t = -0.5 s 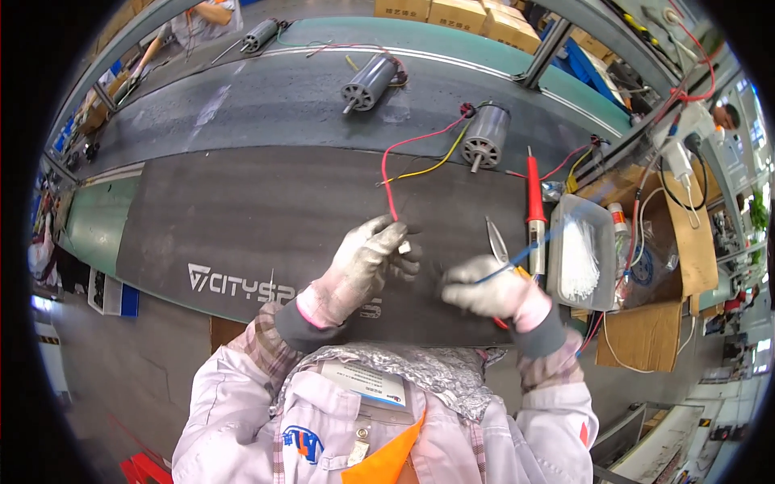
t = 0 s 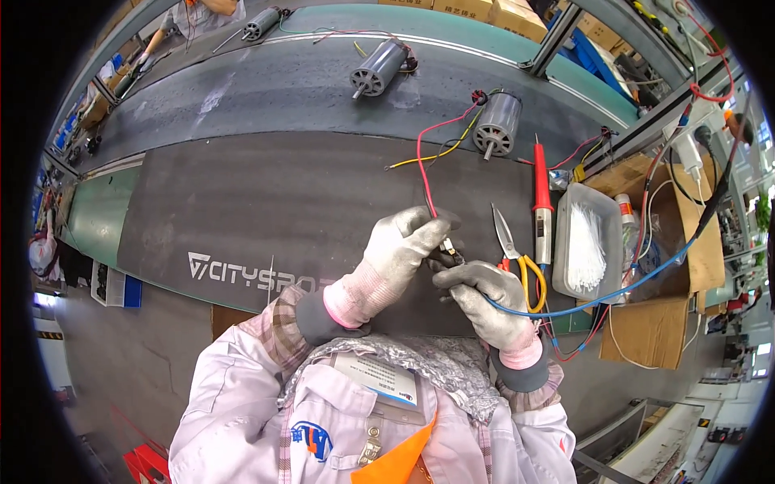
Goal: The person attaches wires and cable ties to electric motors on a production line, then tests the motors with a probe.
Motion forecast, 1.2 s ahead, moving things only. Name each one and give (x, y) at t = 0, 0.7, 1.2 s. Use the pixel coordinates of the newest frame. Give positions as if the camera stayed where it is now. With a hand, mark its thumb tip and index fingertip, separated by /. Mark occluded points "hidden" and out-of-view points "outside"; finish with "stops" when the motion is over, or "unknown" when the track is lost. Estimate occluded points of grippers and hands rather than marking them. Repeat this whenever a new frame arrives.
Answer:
red motor wire with white connector: (419, 145) (414, 149) (398, 151)
blue test cable with clip: (581, 307) (560, 295) (559, 281)
left hand: (445, 218)/(449, 221) (428, 229)/(440, 230) (411, 226)/(424, 228)
right hand: (451, 290)/(437, 280) (524, 230)/(553, 212) (568, 241)/(570, 219)

